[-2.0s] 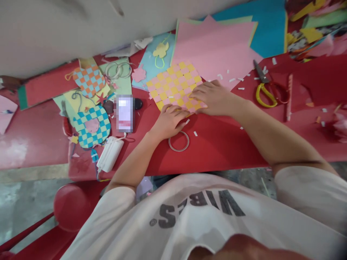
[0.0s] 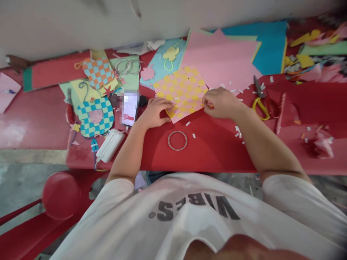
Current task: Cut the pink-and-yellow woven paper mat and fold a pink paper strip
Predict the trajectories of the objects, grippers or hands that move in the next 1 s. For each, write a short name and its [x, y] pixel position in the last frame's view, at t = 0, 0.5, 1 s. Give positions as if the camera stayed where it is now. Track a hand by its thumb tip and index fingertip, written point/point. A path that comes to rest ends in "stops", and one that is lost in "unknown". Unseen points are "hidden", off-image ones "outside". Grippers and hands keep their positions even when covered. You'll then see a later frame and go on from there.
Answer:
left hand: [170, 120]/[174, 108] [168, 111]/[170, 109] [167, 108]/[166, 109]

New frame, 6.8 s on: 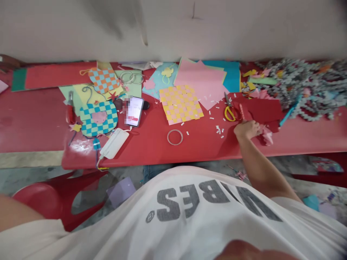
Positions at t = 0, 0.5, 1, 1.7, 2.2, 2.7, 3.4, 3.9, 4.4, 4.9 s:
pink-and-yellow woven paper mat: [181, 104] [181, 104] [181, 104] [181, 104] [181, 104] [181, 104] [182, 108] [183, 96] [181, 94] [180, 79]
pink pen: [242, 113] [255, 107] [222, 91] [189, 91] [189, 90] [189, 90] [227, 94] stops
right hand: [247, 123]/[249, 122] [249, 126]/[252, 117] [211, 98]/[209, 93] [189, 86]/[185, 88] unknown

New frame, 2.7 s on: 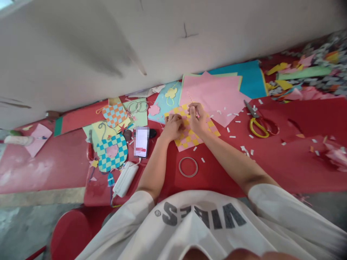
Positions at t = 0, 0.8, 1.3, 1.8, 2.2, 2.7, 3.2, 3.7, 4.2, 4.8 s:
pink-and-yellow woven paper mat: [191, 127] [192, 128] [190, 118] [188, 115] [183, 102] [174, 120] [170, 118] [173, 119] [186, 112] [198, 121]
yellow-and-red-handled scissors: [257, 120] [257, 120] [257, 120] [257, 120] [257, 120] [257, 120] [259, 129] [246, 126] [234, 133] [243, 128]
pink pen: [196, 110] [249, 102] stops
left hand: [182, 127]/[183, 126] [171, 117]/[171, 108] [164, 111]/[158, 102] [171, 112]/[170, 110] [164, 111]/[161, 108] [157, 131]/[151, 126] [151, 134]/[144, 125] [153, 136]/[142, 126] [162, 129]/[155, 120] [193, 140]/[189, 130]
right hand: [193, 105]/[190, 107] [197, 108]/[199, 95] [201, 96]/[202, 96] [203, 95]/[201, 95] [266, 89]/[262, 82] [257, 125]/[263, 116] [255, 133]/[273, 122] [231, 125]/[239, 116] [212, 133]/[215, 129] [221, 124]/[226, 115]

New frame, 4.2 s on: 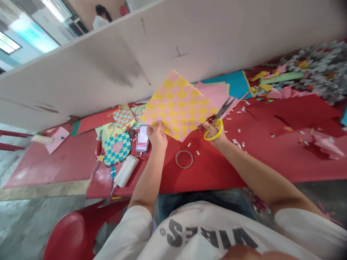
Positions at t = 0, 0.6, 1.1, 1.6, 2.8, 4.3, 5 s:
pink-and-yellow woven paper mat: [178, 105] [190, 115] [183, 124] [174, 118] [170, 102] stops
yellow-and-red-handled scissors: [218, 120] [227, 116] [215, 119] [202, 128] hidden [203, 133] [202, 133]
left hand: [160, 119]/[155, 114] [185, 129]/[183, 123] [181, 132]/[178, 126] [175, 130]/[170, 120] [171, 124]/[164, 116] stops
right hand: [201, 123]/[206, 122] [209, 116]/[215, 110] [210, 113]/[207, 121] [196, 130]/[198, 131] unknown

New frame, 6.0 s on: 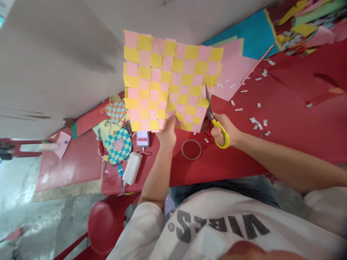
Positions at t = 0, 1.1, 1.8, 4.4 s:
pink-and-yellow woven paper mat: [170, 85] [172, 84] [173, 84] [181, 80]
left hand: [173, 115]/[163, 105] [175, 117]/[169, 107] [179, 118]/[172, 106] [173, 116]/[156, 102]
right hand: [210, 134]/[199, 125] [213, 131]/[206, 128] [215, 122]/[209, 127] unknown

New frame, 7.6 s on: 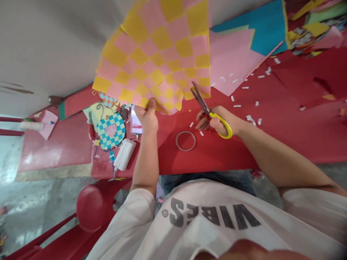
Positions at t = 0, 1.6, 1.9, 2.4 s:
pink-and-yellow woven paper mat: [160, 56] [173, 63] [172, 62] [196, 77]
yellow-and-red-handled scissors: [210, 113] [213, 107] [212, 106] [221, 99]
left hand: [153, 100]/[143, 84] [161, 101]/[157, 87] [159, 100]/[157, 93] [146, 110]/[171, 92]
right hand: [213, 122]/[199, 123] [207, 115]/[203, 116] [203, 115]/[205, 116] [215, 104]/[209, 108]

